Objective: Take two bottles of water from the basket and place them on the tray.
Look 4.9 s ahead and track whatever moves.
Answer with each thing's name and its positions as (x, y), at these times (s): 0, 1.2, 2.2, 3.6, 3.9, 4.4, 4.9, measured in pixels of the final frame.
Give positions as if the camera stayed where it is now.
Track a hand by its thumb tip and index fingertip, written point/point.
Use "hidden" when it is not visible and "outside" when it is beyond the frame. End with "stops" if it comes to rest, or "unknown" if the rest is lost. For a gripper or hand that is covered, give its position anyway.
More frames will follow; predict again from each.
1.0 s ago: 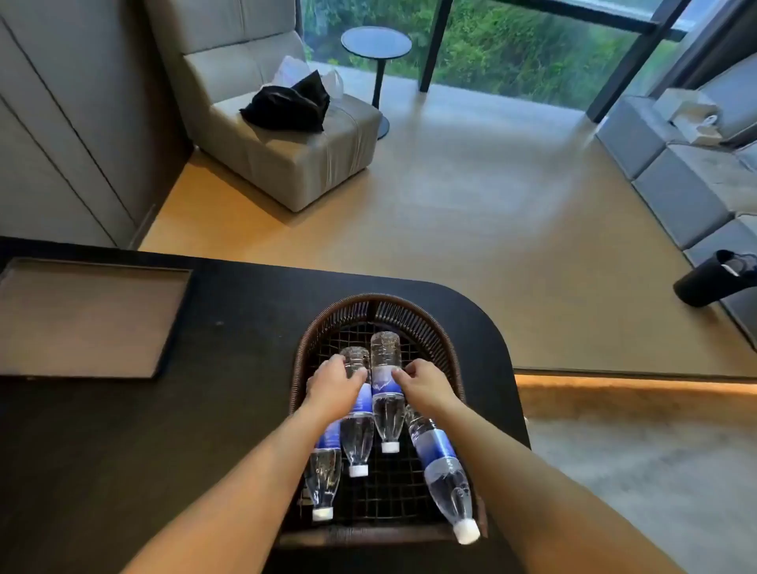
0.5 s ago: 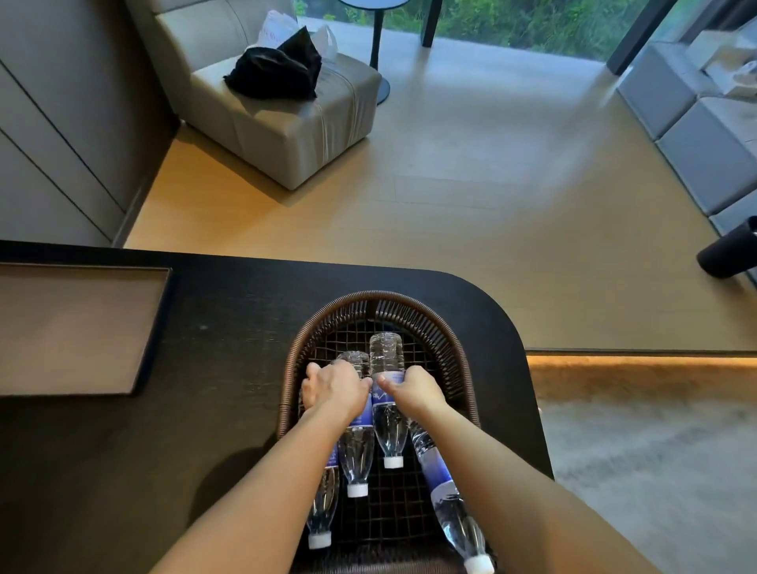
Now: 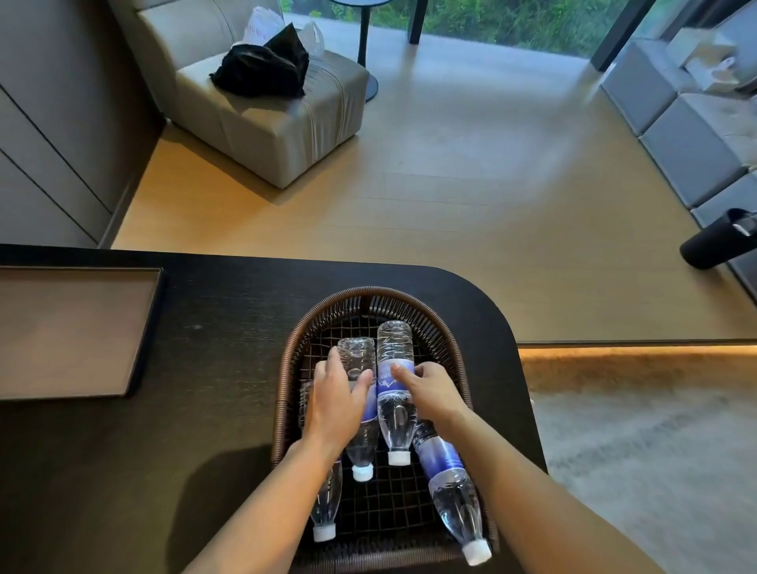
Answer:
clear water bottle with blue label: (361, 409) outside outside outside outside outside outside
clear water bottle with blue label: (396, 389) outside (1, 303) outside outside outside outside
left hand: (367, 371)/(349, 353) outside outside outside outside outside outside
right hand: (391, 364)/(401, 386) (211, 569)/(217, 558) outside outside outside outside outside/(49, 312)

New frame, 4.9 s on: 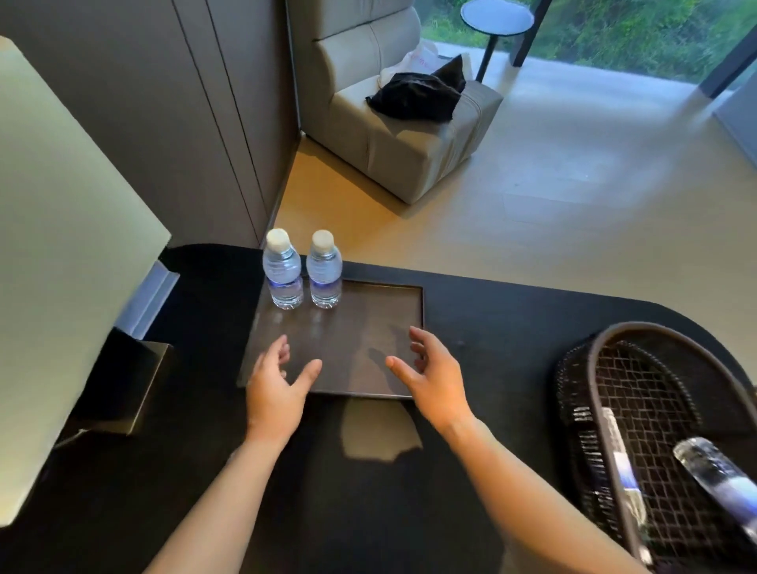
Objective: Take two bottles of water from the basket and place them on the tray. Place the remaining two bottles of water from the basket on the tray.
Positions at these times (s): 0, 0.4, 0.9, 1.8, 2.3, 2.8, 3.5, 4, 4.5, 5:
clear water bottle with blue label: (625, 479) (625, 479) (625, 479) (635, 458) (718, 464) (726, 458) (677, 433) (734, 481) outside (382, 479)
clear water bottle with blue label: (724, 483) (724, 483) (724, 483) (739, 480) (728, 460) (709, 454) (695, 440) (754, 465) (695, 493) (489, 395)
left hand: (316, 365)/(284, 339) (563, 548)/(538, 502) (744, 567)/(683, 530) (664, 536)/(614, 481) (723, 472)/(699, 445) outside/(736, 430) (715, 451)/(676, 408) outside/(729, 446) outside/(672, 558) (423, 495)/(377, 440)
right hand: (388, 360)/(410, 325) (633, 528)/(641, 491) outside outside outside outside (752, 470)/outside outside outside (523, 474)/(550, 419)

